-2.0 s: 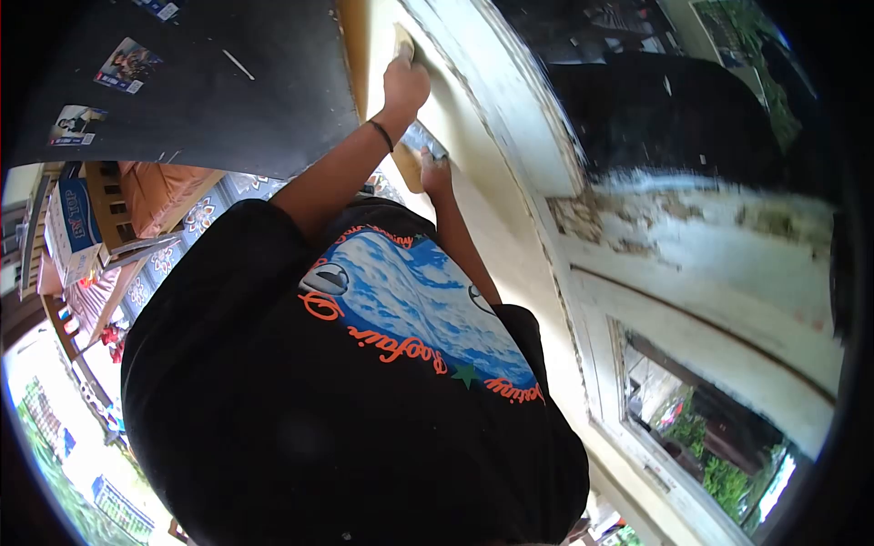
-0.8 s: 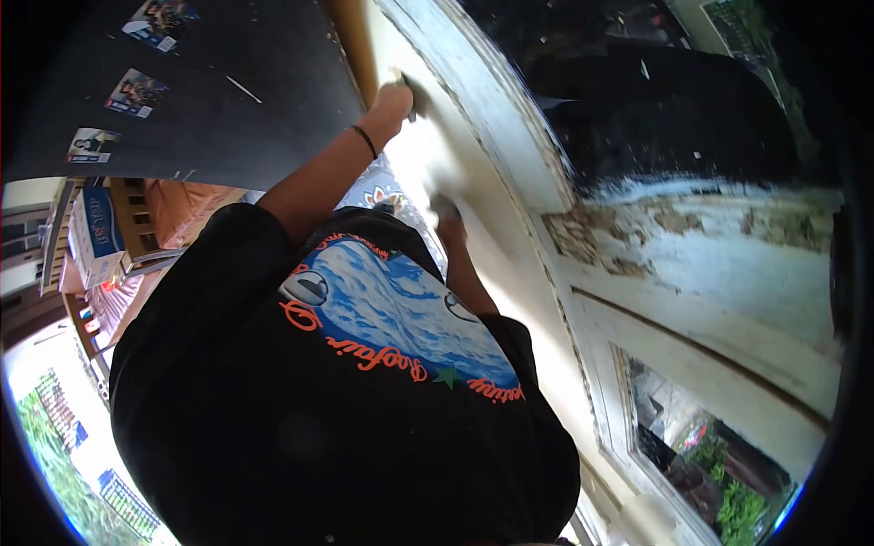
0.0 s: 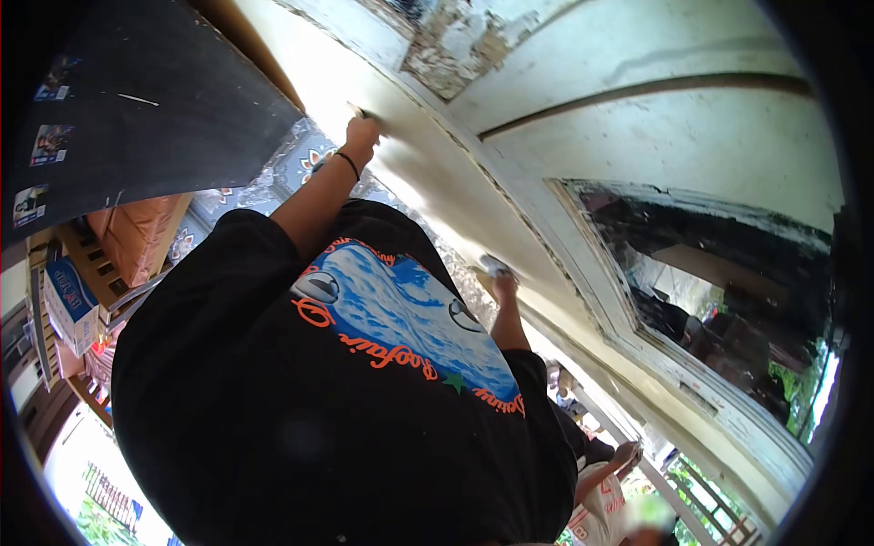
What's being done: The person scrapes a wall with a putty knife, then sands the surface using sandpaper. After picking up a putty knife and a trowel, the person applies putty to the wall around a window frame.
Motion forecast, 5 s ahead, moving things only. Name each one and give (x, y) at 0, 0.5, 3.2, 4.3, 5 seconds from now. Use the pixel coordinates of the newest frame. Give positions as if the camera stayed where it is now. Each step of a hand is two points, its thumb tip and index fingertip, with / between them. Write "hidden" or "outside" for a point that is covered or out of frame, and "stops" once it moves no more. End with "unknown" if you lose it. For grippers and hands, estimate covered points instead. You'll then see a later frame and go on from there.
small piece of sandpaper: (358, 113) (372, 131) (369, 103) (261, 1) (497, 265)
metal putty knife: (496, 266) (500, 269) (486, 248) (326, 66) (514, 276)
large sheet of sandpaper: (485, 281) (519, 298) (468, 261) (308, 102) hidden
left hand: (374, 122)/(377, 119) (371, 116)/(381, 116) (386, 127)/(373, 106) (280, 15)/(272, 5) (484, 273)/(478, 267)
right hand: (492, 271)/(494, 267) (494, 270)/(499, 271) (489, 264)/(495, 256) (332, 86)/(317, 67) (517, 273)/(511, 263)

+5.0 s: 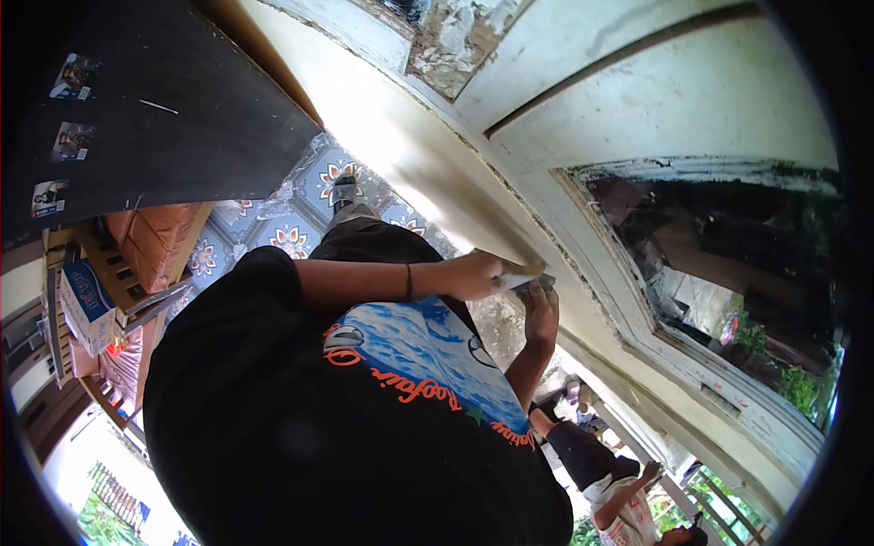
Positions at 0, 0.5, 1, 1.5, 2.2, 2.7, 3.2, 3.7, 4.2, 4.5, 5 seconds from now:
small piece of sandpaper: (516, 272) (474, 200) (444, 187) (500, 239) (528, 281) (452, 225) (289, 148) (316, 138) (362, 198) (346, 183) (368, 168)
metal putty knife: (535, 285) (472, 234) (400, 180) (451, 231) (485, 287) (413, 243) (261, 156) (293, 176) (336, 219) (392, 251) (496, 317)
large sheet of sandpaper: hidden hidden (417, 205) (474, 257) (505, 298) (485, 232) (311, 110) (335, 107) (381, 164) (403, 219) hidden
left hand: (503, 280)/(497, 275) (447, 219)/(463, 207) (288, 53)/(292, 50) (325, 64)/(323, 64) (427, 157)/(437, 160) (447, 195)/(461, 211) (304, 110)/(331, 124) (299, 106)/(326, 106) (360, 174)/(362, 176) (328, 173)/(331, 176) (337, 167)/(345, 166)
right hand: (538, 282)/(532, 272) (456, 217)/(458, 202) (433, 189)/(433, 189) (493, 242)/(487, 238) (519, 291)/(516, 279) (442, 230)/(440, 215) (276, 145)/(284, 141) (320, 131)/(327, 122) (375, 212)/(380, 191) (410, 265)/(410, 251) (508, 307)/(500, 306)

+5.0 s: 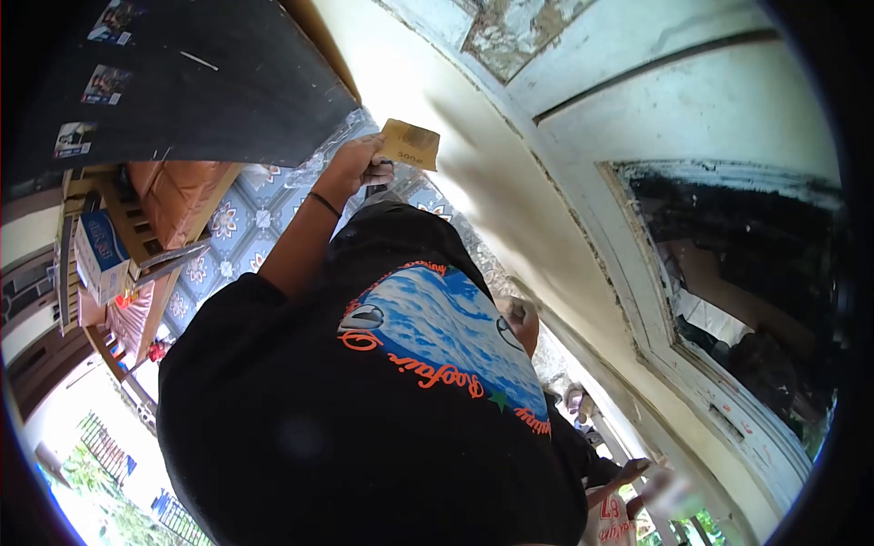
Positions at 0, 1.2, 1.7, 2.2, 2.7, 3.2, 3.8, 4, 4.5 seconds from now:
small piece of sandpaper: (410, 143) (311, 3) (420, 97) (438, 137) (421, 111) (399, 80) (387, 73) outside (445, 135)
metal putty knife: (515, 311) (398, 100) (533, 269) (558, 300) (370, 68) (516, 247) (511, 247) (418, 123) (492, 204)
large sheet of sandpaper: hidden (377, 111) (515, 266) (571, 326) (364, 96) (500, 253) (487, 233) (482, 226) (469, 206)
left hand: (379, 138)/(386, 139) (323, 8)/(318, 6) (436, 116)/(423, 104) (438, 136)/(443, 132) outside (419, 98)/(414, 96) (397, 85)/(397, 88) (332, 2)/(332, 4) (447, 135)/(453, 132)
right hand: (528, 302)/(520, 301) (407, 101)/(403, 102) (538, 266)/(539, 257) (543, 303)/(542, 303) (365, 74)/(373, 66) (514, 258)/(511, 249) (505, 251)/(504, 241) (412, 129)/(415, 121) (488, 221)/(488, 208)

